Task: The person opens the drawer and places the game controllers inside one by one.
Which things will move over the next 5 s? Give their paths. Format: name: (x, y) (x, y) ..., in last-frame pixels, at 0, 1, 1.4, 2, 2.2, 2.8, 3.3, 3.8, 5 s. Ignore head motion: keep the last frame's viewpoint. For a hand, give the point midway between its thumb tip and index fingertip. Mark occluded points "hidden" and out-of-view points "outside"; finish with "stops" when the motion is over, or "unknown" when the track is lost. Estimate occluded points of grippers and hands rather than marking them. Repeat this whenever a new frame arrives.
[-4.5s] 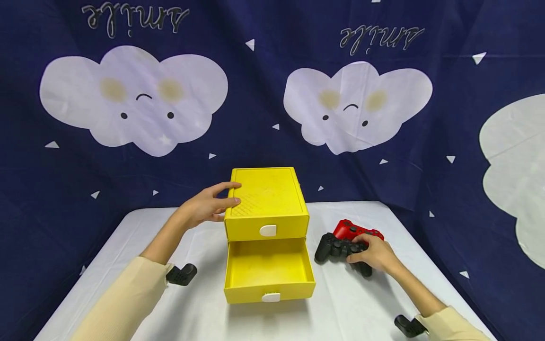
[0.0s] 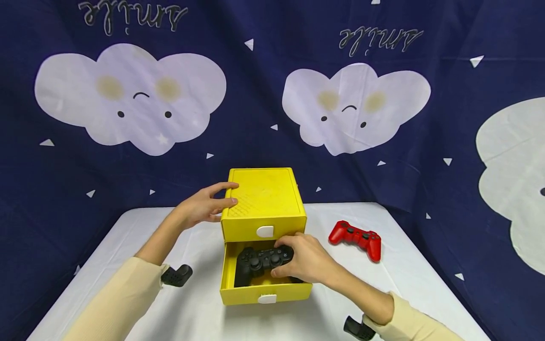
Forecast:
black game controller: (267, 261) (266, 264) (266, 264) (265, 264) (265, 264) (265, 264) (264, 261) (264, 255) (263, 246)
yellow drawer with white handle: (266, 282) (266, 282) (266, 282) (266, 282) (266, 282) (265, 283) (264, 280) (264, 275) (263, 260)
right hand: (274, 264) (274, 268) (275, 266) (291, 257) (301, 262) (304, 273) (303, 269) (303, 255) (298, 247)

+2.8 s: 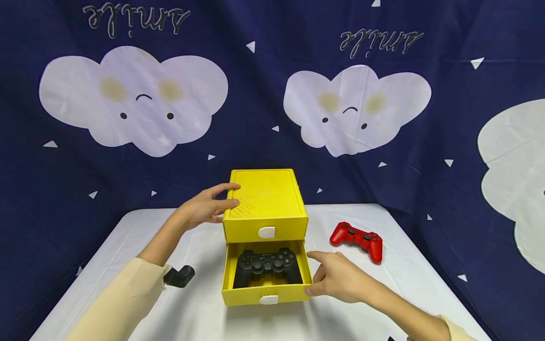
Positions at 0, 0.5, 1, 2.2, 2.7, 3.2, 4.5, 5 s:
black game controller: (267, 264) (267, 262) (266, 256) (265, 247) hidden hidden hidden hidden
yellow drawer with white handle: (267, 283) (267, 281) (266, 276) (265, 260) (265, 257) (266, 255) stops
right hand: (307, 274) (305, 270) (305, 256) (300, 248) (297, 244) (297, 243) stops

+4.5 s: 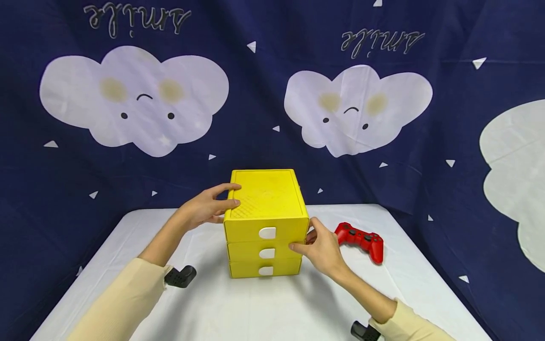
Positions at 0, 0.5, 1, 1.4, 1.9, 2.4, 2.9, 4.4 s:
yellow drawer with white handle: (266, 269) (266, 269) (266, 269) (266, 269) (266, 269) (266, 269) (266, 269) (266, 286)
right hand: (297, 240) (297, 240) (297, 240) (303, 249) (284, 268) (273, 273) (273, 272) (276, 298)

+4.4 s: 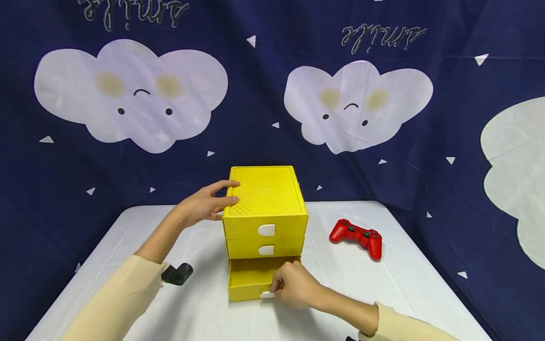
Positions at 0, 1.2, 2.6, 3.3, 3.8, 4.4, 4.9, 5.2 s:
right hand: (275, 296) (273, 322) (318, 247) (350, 224) (371, 225) (370, 232) (365, 235) (364, 236)

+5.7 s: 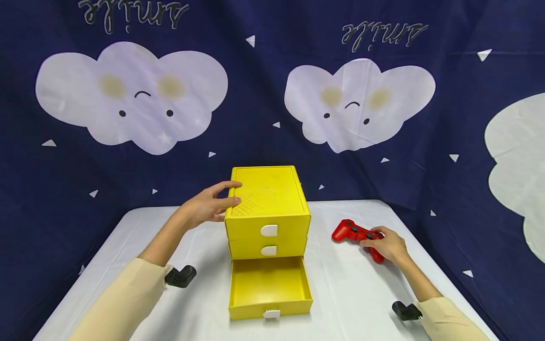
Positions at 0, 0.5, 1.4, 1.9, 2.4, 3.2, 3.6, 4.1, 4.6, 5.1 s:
red game controller: (359, 235) (359, 234) (352, 251) (335, 263) (311, 265) (281, 272) (271, 276) (268, 280) (269, 283) (269, 285)
right hand: (369, 237) (369, 236) (356, 251) (339, 265) (317, 267) (288, 272) (277, 277) (276, 280) (276, 287) (280, 287)

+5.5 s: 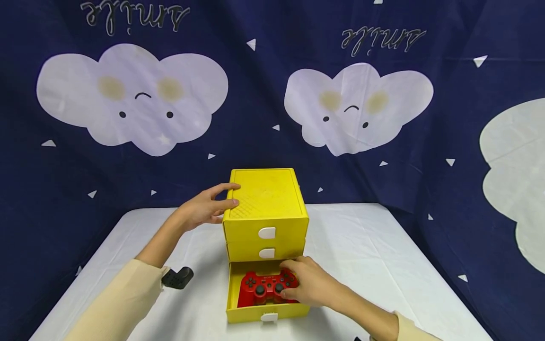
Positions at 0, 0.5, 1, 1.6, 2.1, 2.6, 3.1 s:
red game controller: (268, 286) (269, 286) (269, 286) (268, 280) (267, 271) (266, 264) hidden
yellow drawer with white handle: (268, 306) (268, 306) (269, 306) (268, 299) (266, 285) (266, 274) (265, 269)
right hand: (282, 282) (297, 280) (302, 288) (301, 279) (297, 265) (296, 260) (296, 254)

